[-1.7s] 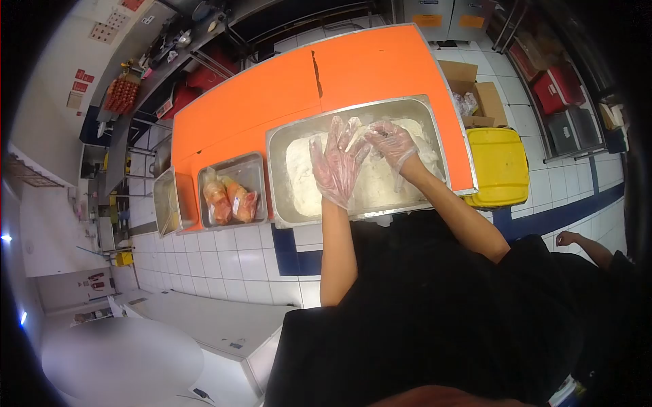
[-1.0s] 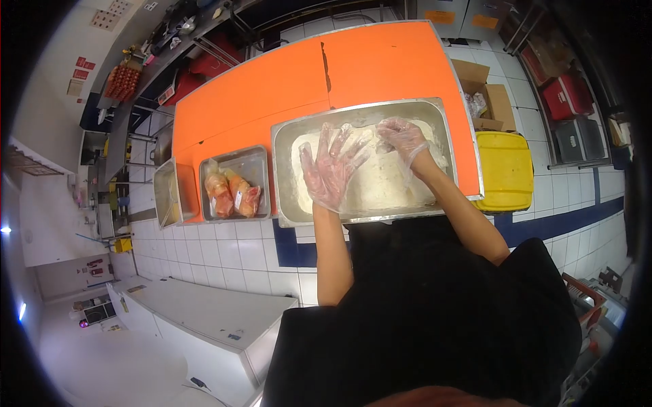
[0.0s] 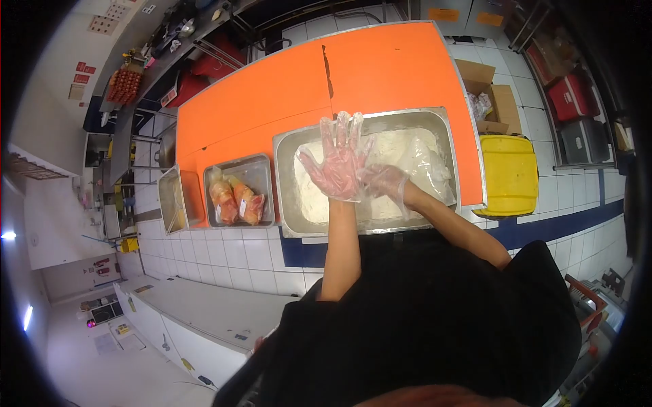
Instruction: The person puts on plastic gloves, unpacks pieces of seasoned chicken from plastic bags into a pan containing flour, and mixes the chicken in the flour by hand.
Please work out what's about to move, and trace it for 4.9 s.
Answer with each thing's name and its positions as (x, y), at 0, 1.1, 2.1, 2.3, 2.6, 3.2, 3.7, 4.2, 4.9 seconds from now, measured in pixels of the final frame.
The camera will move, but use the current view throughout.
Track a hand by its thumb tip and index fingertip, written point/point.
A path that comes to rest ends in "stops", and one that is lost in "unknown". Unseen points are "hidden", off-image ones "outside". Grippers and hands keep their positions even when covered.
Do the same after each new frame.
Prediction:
left hand: (300, 152)/(328, 118) (359, 164)/(356, 160) (264, 213)/(276, 183) (272, 203)/(282, 174) (276, 194)/(288, 166) (344, 179)/(332, 171) (305, 194)/(292, 190) (300, 196)/(284, 187) (264, 207)/(248, 196)
right hand: (362, 175)/(361, 175) (359, 167)/(352, 161) (336, 189)/(333, 172) (331, 199)/(334, 205) (344, 219)/(344, 220) (349, 172)/(339, 166) (359, 193)/(367, 189) (335, 173)/(338, 174) (232, 182)/(234, 180)

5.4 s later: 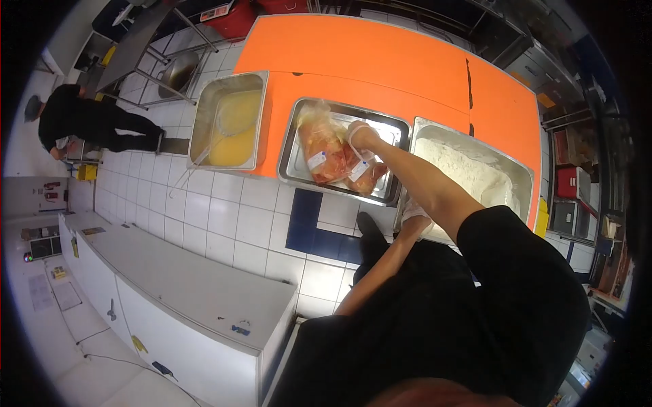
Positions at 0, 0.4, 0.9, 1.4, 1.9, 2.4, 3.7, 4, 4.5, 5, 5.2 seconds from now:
labelled plastic bag of chicken: (321, 147) (329, 146) (401, 103) (477, 169) (487, 183) (464, 181) (469, 176) (460, 174) (473, 170) (468, 173) (467, 173)
seasoned chicken piece: hidden hidden hidden hidden hidden hidden hidden hidden (498, 178) (491, 185) (490, 190)
left hand: (434, 205)/(429, 192) (429, 196)/(422, 182) (429, 175)/(413, 161) (442, 180)/(439, 170) (459, 186)/(460, 181) (440, 177)/(440, 172) (456, 177)/(454, 179) (452, 174)/(449, 178) (459, 164)/(457, 169) (455, 169)/(455, 170) (454, 171)/(450, 167)
right hand: (346, 137)/(353, 139) (355, 126)/(360, 128) (412, 115)/(410, 111) (511, 183)/(520, 170) (512, 192)/(525, 183) (491, 206)/(489, 196) (482, 186)/(483, 172) (473, 184)/(473, 172) (492, 180)/(497, 174) (486, 183)/(487, 180) (483, 192)/(480, 187)

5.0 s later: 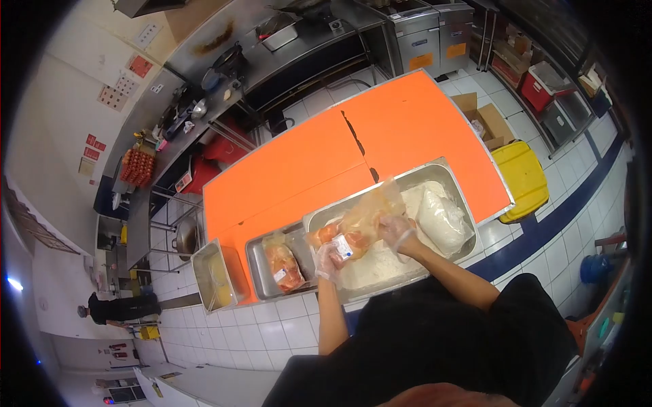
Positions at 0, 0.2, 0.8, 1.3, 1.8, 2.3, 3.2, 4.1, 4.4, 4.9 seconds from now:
labelled plastic bag of chicken: (354, 232) (356, 231) (339, 233) (330, 235) (351, 234) (358, 242) (363, 238) (352, 246) (335, 246) (347, 245)
seasoned chicken piece: (386, 222) (383, 229) (384, 220) (400, 217) (399, 214) stops
seasoned chicken piece: hidden hidden hidden hidden hidden hidden hidden (378, 238) (393, 220) (392, 219)
left hand: (329, 243)/(335, 241) (340, 241)/(342, 236) (322, 232)/(315, 226) (294, 242)/(305, 238) (319, 233)/(323, 231) (345, 232)/(348, 228) (346, 230)/(350, 228) (330, 239)/(334, 237) (301, 245)/(310, 242) (324, 233)/(334, 236)
right hand: (379, 225)/(379, 221) (372, 238)/(374, 233) (388, 222)/(390, 218) (408, 214)/(405, 208) (371, 225)/(369, 221) (369, 223)/(361, 223) (365, 240)/(365, 232) (373, 239)/(372, 237) (393, 220)/(390, 218) (369, 238)/(367, 233)

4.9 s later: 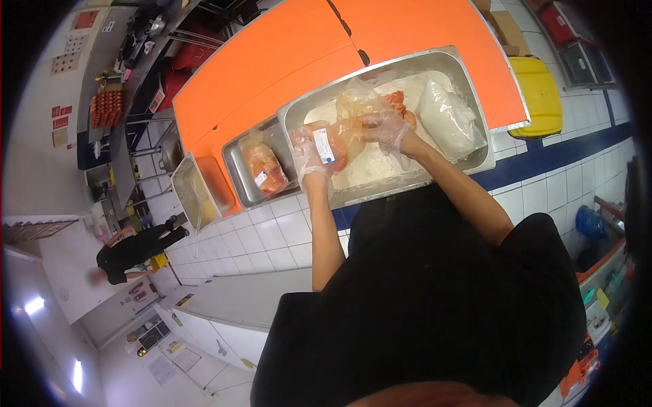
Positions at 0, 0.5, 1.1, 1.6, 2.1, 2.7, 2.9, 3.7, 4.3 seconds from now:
labelled plastic bag of chicken: (332, 140) (334, 141) (352, 135) (322, 135) (266, 145) (280, 145) stops
labelled plastic bag of chicken: (265, 167) (265, 167) (265, 167) (265, 167) (265, 167) (268, 169) (270, 168) (251, 182) (250, 178)
reddish seasoned chicken piece: hidden hidden (368, 129) (366, 110) (368, 124) (359, 125) (359, 124) (381, 132) (381, 132)
left hand: (299, 131)/(313, 132) (304, 126)/(313, 126) (325, 131)/(332, 129) (284, 139)/(293, 139) (263, 163)/(251, 166) (240, 143)/(243, 156) (243, 144)/(249, 149) (220, 156)/(223, 153) (216, 153)/(229, 145)
right hand: (358, 134)/(355, 127) (357, 136)/(357, 136) (363, 130)/(356, 116) (381, 109)/(386, 103) (381, 129)/(381, 113) (376, 138)/(374, 126) (376, 131)/(375, 122) (325, 131)/(332, 126) (264, 207)/(254, 183)

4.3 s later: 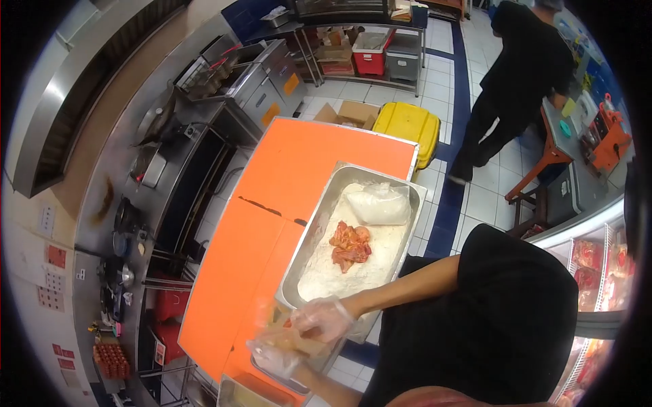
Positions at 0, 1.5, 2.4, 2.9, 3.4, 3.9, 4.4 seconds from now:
labelled plastic bag of chicken: (290, 343) (335, 291) (355, 266) (350, 264) (356, 267) (326, 262) (326, 276)
left hand: (251, 335)/(256, 330) (296, 274)/(299, 277) (330, 269)/(333, 263) (341, 288)/(339, 278) (344, 267)/(372, 265) (317, 269)/(316, 253) (325, 278)/(320, 270)
right hand: (317, 349)/(296, 338) (344, 296)/(349, 289) (341, 264)/(340, 262) (350, 247)/(357, 237) (355, 263)/(354, 255) (368, 238)/(358, 235) (347, 269)/(336, 253)

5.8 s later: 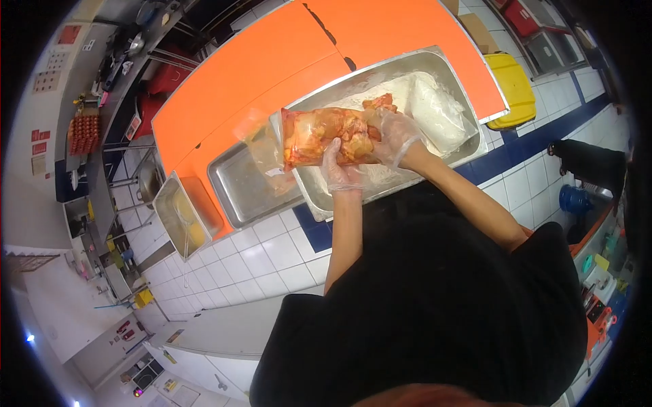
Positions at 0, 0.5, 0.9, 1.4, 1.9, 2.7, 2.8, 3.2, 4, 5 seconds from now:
labelled plastic bag of chicken: (326, 137) (323, 138) (317, 144) (298, 169) (297, 178) (305, 184) (305, 182) (300, 182) (300, 189) (300, 180)
left hand: (336, 141)/(331, 129) (331, 139)/(327, 128) (314, 144)/(311, 135) (284, 173)/(283, 157) (282, 182)/(282, 170) (293, 184)/(296, 172) (295, 182)/(298, 169) (295, 184)/(295, 174) (308, 192)/(301, 184) (309, 185)/(308, 183)
right hand: (360, 144)/(370, 118) (359, 150)/(364, 134) (378, 127)/(371, 127) (383, 125)/(373, 122) (360, 130)/(357, 133) (333, 175)/(325, 165) (331, 177)/(328, 166) (336, 174)/(337, 163) (340, 168)/(337, 169) (343, 177)/(335, 170)

